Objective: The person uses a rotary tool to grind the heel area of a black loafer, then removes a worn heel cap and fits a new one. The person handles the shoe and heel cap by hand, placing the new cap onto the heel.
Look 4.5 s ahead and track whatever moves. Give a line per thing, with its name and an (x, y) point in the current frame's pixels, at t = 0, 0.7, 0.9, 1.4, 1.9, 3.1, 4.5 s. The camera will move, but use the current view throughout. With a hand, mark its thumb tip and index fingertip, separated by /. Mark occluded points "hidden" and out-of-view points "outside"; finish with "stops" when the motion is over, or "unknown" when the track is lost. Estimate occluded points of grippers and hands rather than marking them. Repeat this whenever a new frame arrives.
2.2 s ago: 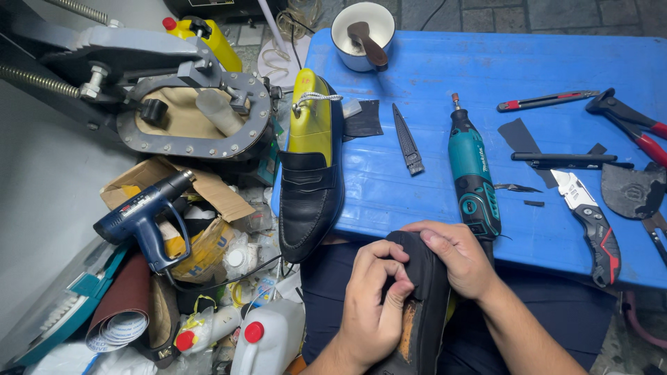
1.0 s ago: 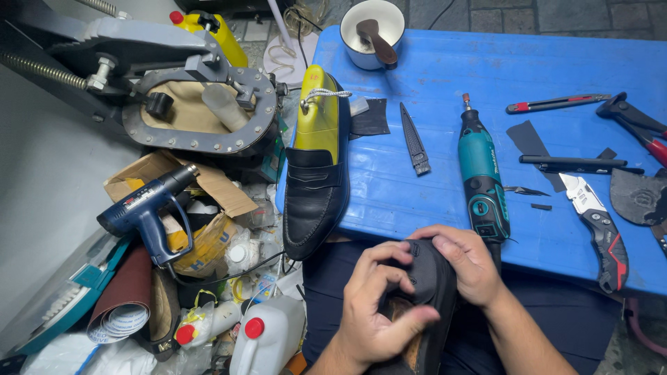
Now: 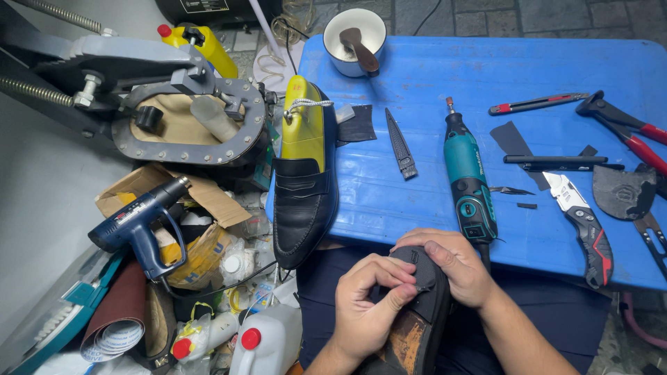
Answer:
black loafer with worn tan patch on sole: (411, 333) (408, 341) (408, 342) (405, 342) (399, 343) (397, 339) (387, 341)
worn black heel cap with gray underside: (416, 271) (419, 278) (418, 279) (415, 278) (413, 278) (399, 283) (359, 300)
left hand: (419, 287)/(406, 288) (432, 300)/(402, 310) (429, 301)/(402, 311) (422, 295)/(392, 306) (425, 293)/(395, 302) (401, 283)/(377, 298) (336, 267)/(365, 285)
right hand: (432, 242)/(400, 254) (427, 254)/(399, 261) (430, 257)/(400, 265) (428, 252)/(398, 266) (421, 251)/(394, 269) (421, 254)/(394, 272) (414, 265)/(388, 276)

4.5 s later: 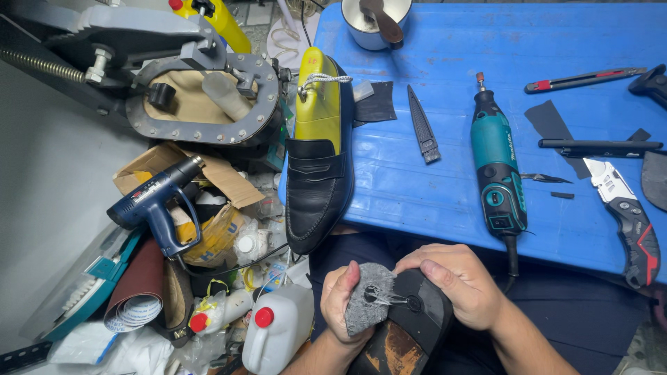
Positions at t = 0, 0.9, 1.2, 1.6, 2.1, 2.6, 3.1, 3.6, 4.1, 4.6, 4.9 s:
black loafer with worn tan patch on sole: (398, 344) (385, 343) (382, 343) (381, 348) (379, 351) (375, 344) (374, 346) (373, 344) (378, 348) (376, 330) (365, 297)
worn black heel cap with gray underside: (369, 297) (399, 187) (406, 183) stops
left hand: (346, 263)/(376, 282) (396, 186)/(377, 187) (379, 283)/(385, 264) (387, 313)/(393, 296) (388, 311)/(388, 294) (360, 298)/(359, 291) (367, 305)/(361, 299) (354, 294)/(352, 294) (360, 308)/(353, 297) (289, 356)/(306, 307) (312, 359)/(297, 240)
right hand: (429, 265)/(400, 275) (421, 281)/(399, 282) (420, 273)/(397, 277) (418, 268)/(394, 276) (412, 267)/(392, 273) (414, 267)/(391, 277) (414, 268)/(391, 277) (414, 267)/(391, 277) (401, 327)/(392, 293) (488, 312)/(450, 281) (494, 290)/(460, 268)

